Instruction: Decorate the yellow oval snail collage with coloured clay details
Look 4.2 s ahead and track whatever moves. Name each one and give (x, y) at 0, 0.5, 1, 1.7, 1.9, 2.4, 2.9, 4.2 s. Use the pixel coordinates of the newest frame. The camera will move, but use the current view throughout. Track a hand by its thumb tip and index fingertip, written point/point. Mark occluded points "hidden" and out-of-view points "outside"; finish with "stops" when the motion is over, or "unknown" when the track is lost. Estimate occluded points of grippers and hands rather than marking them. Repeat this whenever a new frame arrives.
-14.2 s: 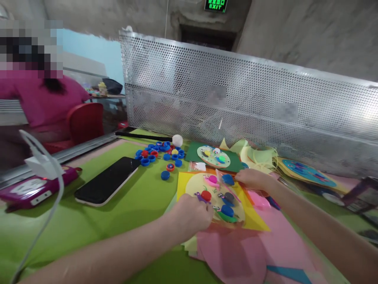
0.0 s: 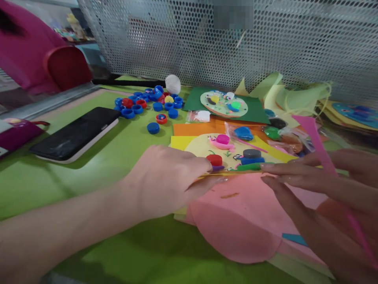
pink clay sculpting tool: (334, 178) (357, 164) (331, 180) (364, 142) (352, 173) (360, 169) (330, 176) (353, 177)
right hand: (268, 174)/(275, 175) (284, 181)/(288, 174) (274, 177)/(279, 179) (289, 181)/(296, 169) (283, 180)/(295, 181) (281, 180)/(290, 177) (271, 176)/(272, 177) (277, 176)/(286, 178)

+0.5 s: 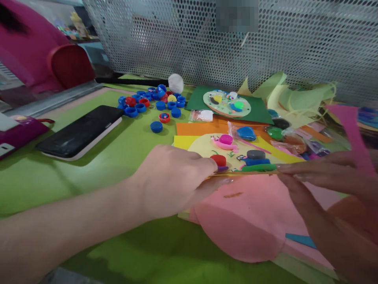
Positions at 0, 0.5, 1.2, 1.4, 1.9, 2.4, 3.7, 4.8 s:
pink clay sculpting tool: (365, 164) (338, 181) (372, 143) (360, 174) (369, 170) (337, 176) (361, 177) (346, 180)
right hand: (289, 181)/(293, 174) (279, 177)/(283, 179) (294, 181)/(301, 169) (288, 180)/(301, 181) (286, 179)/(295, 177) (276, 176)/(276, 177) (282, 176)/(291, 178) (285, 179)/(291, 177)

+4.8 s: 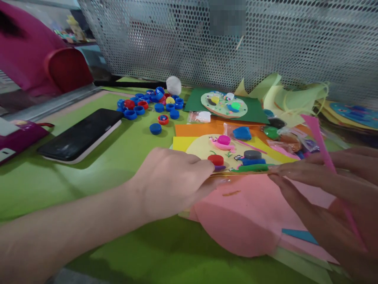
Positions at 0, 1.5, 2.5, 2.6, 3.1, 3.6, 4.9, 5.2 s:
yellow snail collage sheet: (232, 156) (230, 156) (225, 159) (225, 159) (225, 160) (224, 160) (232, 157) (238, 153)
pink clay sculpting tool: (334, 175) (306, 181) (309, 174) (308, 175) (300, 175) (303, 181) hidden hidden
left hand: (223, 177)/(202, 174) (233, 181)/(201, 177) (231, 185)/(205, 177) (229, 185)/(206, 177) (229, 183)/(208, 176) (230, 184)/(209, 175) (225, 178)/(201, 176) (226, 173)/(203, 169)
right hand: (280, 176)/(285, 174) (264, 185)/(257, 185) (260, 186)/(268, 183) (260, 189)/(266, 182) (251, 186)/(255, 178) (261, 187)/(263, 185) unknown

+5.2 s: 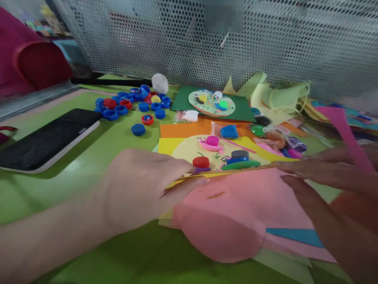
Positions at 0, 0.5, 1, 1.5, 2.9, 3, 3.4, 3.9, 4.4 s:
yellow snail collage sheet: (219, 155) (221, 157) (223, 158) (223, 157) (222, 157) (227, 157) (225, 157) (226, 157) (221, 156)
pink clay sculpting tool: hidden (332, 177) (322, 174) (343, 169) (361, 165) (362, 164) (319, 170) (325, 163) outside
left hand: (204, 178)/(185, 173) (202, 181)/(183, 176) (208, 183)/(185, 175) (204, 179)/(183, 174) (203, 181)/(185, 174) (203, 181)/(187, 173) (202, 183)/(187, 173) (197, 183)/(184, 175) (193, 181)/(186, 175)

